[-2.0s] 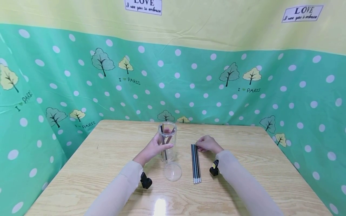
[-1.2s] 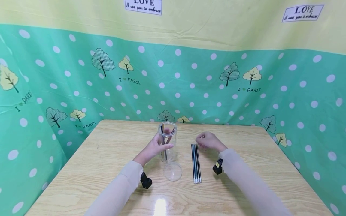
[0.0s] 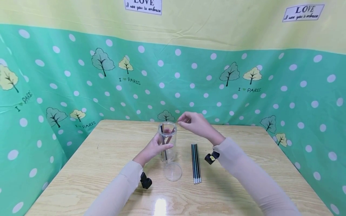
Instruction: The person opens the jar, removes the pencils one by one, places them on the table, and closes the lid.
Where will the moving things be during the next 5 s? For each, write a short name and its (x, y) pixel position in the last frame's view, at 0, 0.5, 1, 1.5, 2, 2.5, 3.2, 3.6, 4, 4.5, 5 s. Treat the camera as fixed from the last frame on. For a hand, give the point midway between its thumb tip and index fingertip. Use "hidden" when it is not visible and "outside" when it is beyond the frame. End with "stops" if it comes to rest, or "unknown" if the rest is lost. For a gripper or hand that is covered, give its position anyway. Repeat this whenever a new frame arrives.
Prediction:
black striped pencil: (164, 143) (164, 143) (164, 143) (165, 143) (165, 143) (165, 142) (166, 136) (168, 133) (171, 129) (177, 124) (185, 118)
right hand: (176, 123) (166, 124) (161, 127) (160, 129) (161, 130) (162, 127) (166, 120) (172, 115) (178, 112) (188, 106) (200, 101)

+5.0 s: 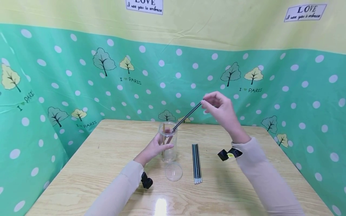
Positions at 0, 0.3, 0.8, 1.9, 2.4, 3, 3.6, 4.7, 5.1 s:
black striped pencil: (186, 118) (191, 114) (201, 113) (206, 138) (205, 150) (204, 160) (203, 163) stops
right hand: (201, 101) (208, 98) (219, 98) (210, 115) (206, 126) (202, 137) (201, 143) (198, 146) (198, 145)

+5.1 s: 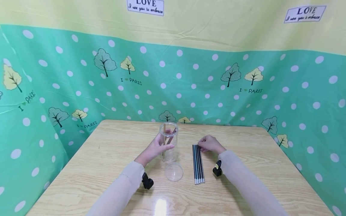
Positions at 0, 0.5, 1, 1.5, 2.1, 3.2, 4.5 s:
right hand: (198, 146) (199, 141) (195, 135) (188, 130) (180, 124) (165, 125) (162, 128)

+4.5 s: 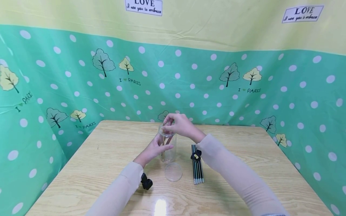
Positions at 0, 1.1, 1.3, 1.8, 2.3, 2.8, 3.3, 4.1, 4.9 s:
yellow wooden pencil: (163, 142) (165, 139) (166, 137) (171, 130) (175, 123) (185, 118) (195, 116) (202, 129) (204, 145)
right hand: (161, 128) (164, 124) (166, 121) (175, 111) (185, 105) (199, 100) (210, 97) (210, 104) (206, 121)

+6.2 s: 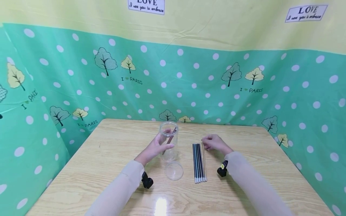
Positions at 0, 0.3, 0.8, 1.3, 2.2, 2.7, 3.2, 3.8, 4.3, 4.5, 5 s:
right hand: (201, 142) (200, 144) (199, 145) (199, 145) (196, 138) (189, 133) (184, 129) (177, 131) (174, 131) (172, 129) (166, 130)

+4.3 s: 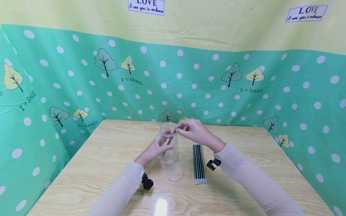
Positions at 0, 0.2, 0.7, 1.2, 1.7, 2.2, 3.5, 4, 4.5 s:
red pencil: (169, 141) (169, 141) (166, 141) (166, 141) (166, 140) (168, 138) (181, 122) (189, 116) (197, 115)
right hand: (174, 131) (172, 130) (166, 130) (165, 130) (165, 130) (169, 125) (193, 105) (202, 99) (209, 96)

